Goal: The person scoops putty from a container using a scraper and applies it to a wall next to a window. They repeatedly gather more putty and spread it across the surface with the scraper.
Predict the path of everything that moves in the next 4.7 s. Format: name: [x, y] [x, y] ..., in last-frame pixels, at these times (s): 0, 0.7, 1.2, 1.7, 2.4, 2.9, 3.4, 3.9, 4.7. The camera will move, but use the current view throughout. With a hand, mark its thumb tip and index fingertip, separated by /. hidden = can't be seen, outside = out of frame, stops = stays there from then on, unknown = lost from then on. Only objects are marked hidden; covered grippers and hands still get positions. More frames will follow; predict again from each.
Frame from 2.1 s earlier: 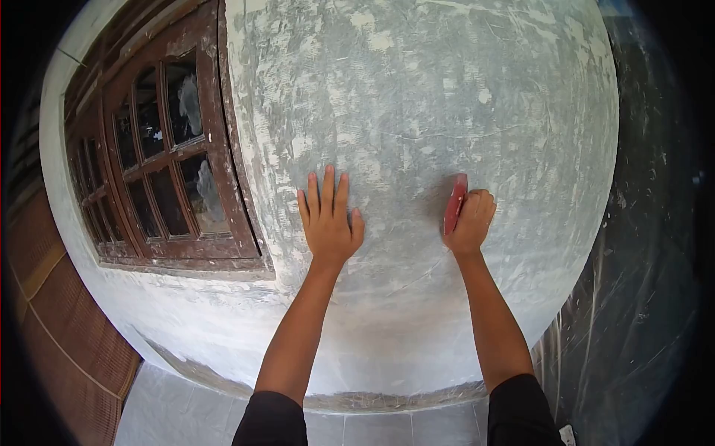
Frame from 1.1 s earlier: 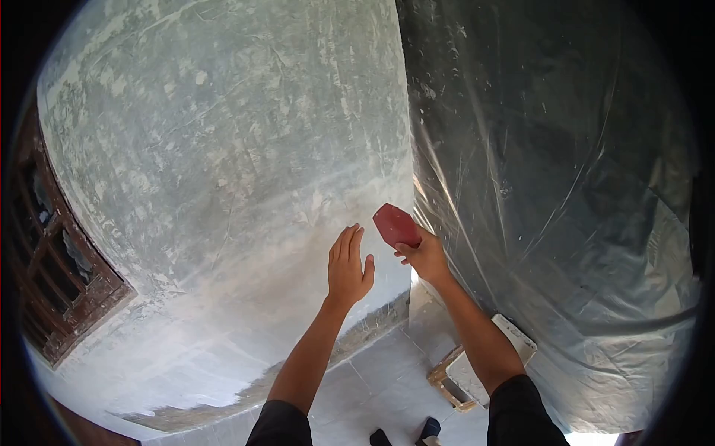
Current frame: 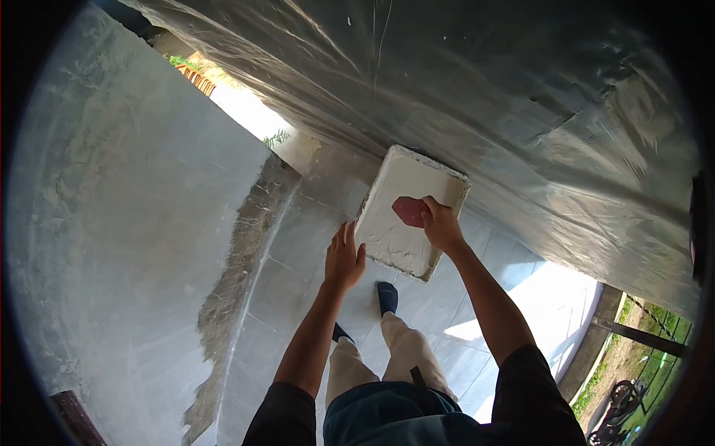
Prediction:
red plastic scraper: [410, 211] [406, 256] [410, 261] [410, 261] [416, 262] [418, 261] [411, 238] [380, 199] hidden
left hand: [363, 246]/[351, 221] [384, 280]/[377, 274] [393, 278]/[390, 271] [396, 281]/[390, 271] [397, 281]/[390, 271] [395, 283]/[391, 271] [371, 269]/[371, 265] [332, 230]/[330, 216] unknown
right hand: [425, 212]/[420, 203] [417, 256]/[410, 246] [421, 263]/[415, 253] [420, 262]/[414, 255] [423, 254]/[417, 244] [427, 253]/[423, 242] [420, 234]/[415, 222] [392, 196]/[382, 182] unknown

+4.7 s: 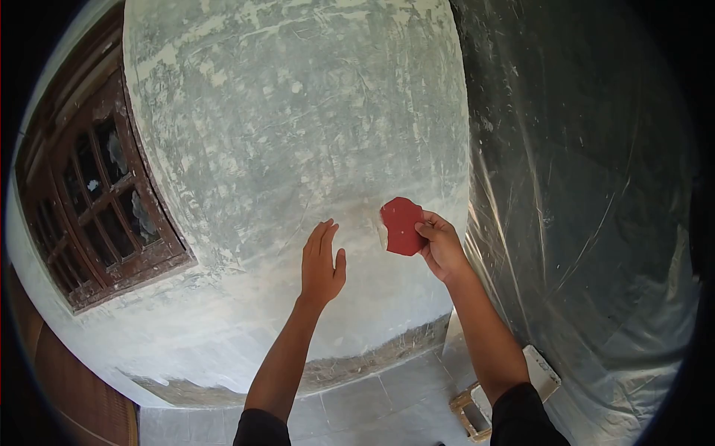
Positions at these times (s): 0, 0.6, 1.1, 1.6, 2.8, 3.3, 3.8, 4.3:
red plastic scraper: [403, 226] [256, 146] [201, 107] [136, 122] [150, 107] [155, 71] [147, 108] [164, 67]
left hand: [338, 252]/[335, 225] [195, 204]/[186, 179] [158, 173]/[147, 151] [156, 156]/[138, 140] [161, 164]/[157, 146] [164, 166]/[162, 157] stops
right hand: [418, 223]/[410, 213] [267, 145]/[269, 138] [212, 104]/[211, 96] [151, 125]/[140, 117] [149, 93]/[140, 89] [157, 68]/[150, 55] [151, 89]/[146, 77] [163, 64]/[164, 49]

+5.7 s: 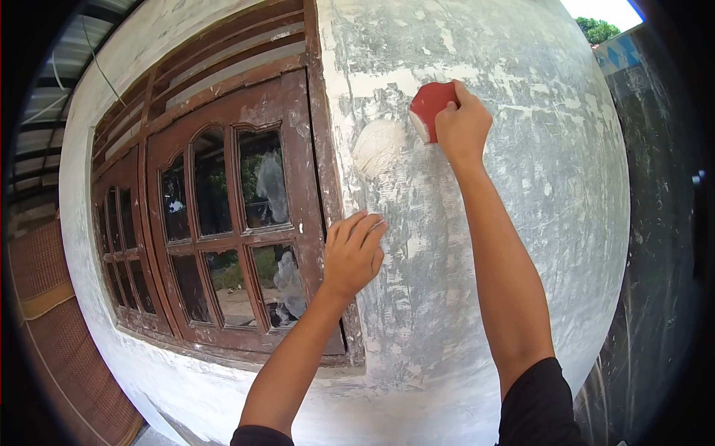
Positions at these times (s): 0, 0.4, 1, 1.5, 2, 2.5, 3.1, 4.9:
red plastic scraper: [433, 110] [434, 101] [388, 141] [433, 121] [388, 155] [433, 110] [382, 147] [369, 138]
left hand: [375, 245]/[383, 225] [375, 245]/[384, 225] [380, 244]/[398, 216] [385, 241]/[389, 212] [368, 206]/[328, 176] [370, 210]/[333, 176] [371, 212]/[333, 177] [362, 216]/[334, 178]
right hand: [440, 107]/[441, 86] [440, 94]/[441, 72] [415, 122]/[410, 98] [445, 118]/[444, 94] [418, 141]/[413, 116] [441, 105]/[445, 84] [414, 126]/[413, 102] [394, 118]/[387, 94]

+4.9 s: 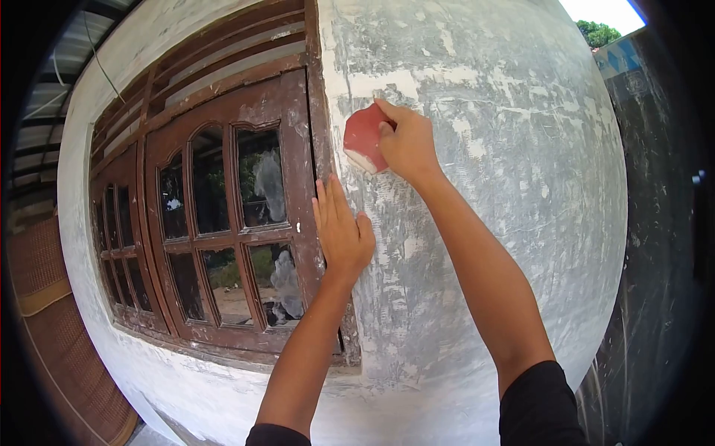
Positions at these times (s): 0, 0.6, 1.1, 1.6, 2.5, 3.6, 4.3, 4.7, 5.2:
red plastic scraper: [368, 138] [403, 134] [405, 154] [427, 131] [389, 155] [425, 138] [423, 152] [446, 145] [393, 155]
right hand: [393, 119]/[386, 95] [423, 130]/[423, 104] [431, 142]/[430, 117] [441, 129]/[445, 105] [417, 139]/[416, 115] [442, 130]/[447, 110] [446, 144]/[449, 121] [459, 138]/[464, 117] [425, 149]/[427, 124]

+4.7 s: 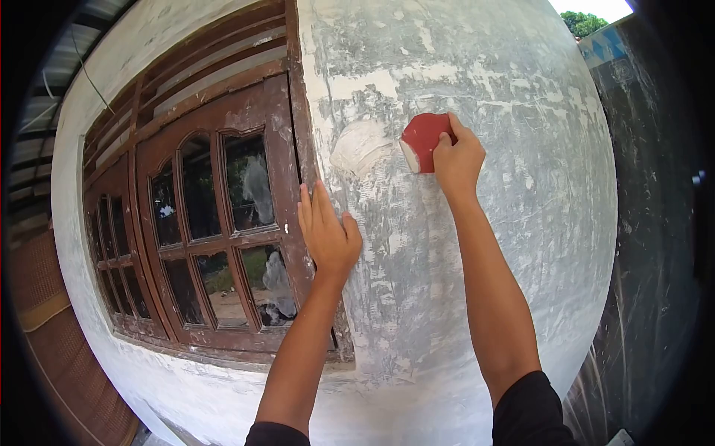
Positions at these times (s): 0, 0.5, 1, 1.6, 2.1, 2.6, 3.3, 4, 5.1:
red plastic scraper: [426, 142] [373, 155] [417, 134] [456, 160] [560, 239] [619, 343] hidden hidden hidden
left hand: [344, 216]/[317, 183] [344, 216]/[317, 183] [343, 216]/[317, 184] [392, 231]/[389, 201] [518, 290]/[525, 269] [575, 374]/[584, 356] unknown
right hand: [438, 134]/[443, 113] [404, 147]/[405, 122] [437, 129]/[443, 110] [478, 152]/[473, 140] [573, 232]/[571, 221] [630, 340]/[631, 332] unknown

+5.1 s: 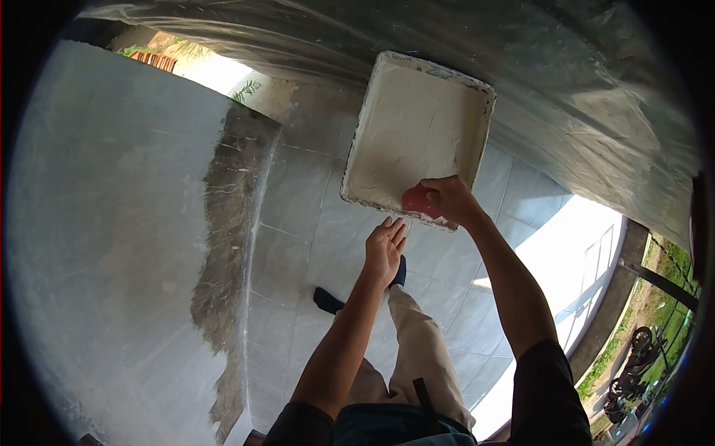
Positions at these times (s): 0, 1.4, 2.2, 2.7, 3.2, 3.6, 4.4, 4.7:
red plastic scraper: [421, 201] [276, 130] hidden hidden hidden hidden hidden hidden
left hand: [390, 225]/[391, 217] [208, 216]/[179, 187] unknown
right hand: [430, 194]/[420, 183] [301, 121]/[292, 102] unknown

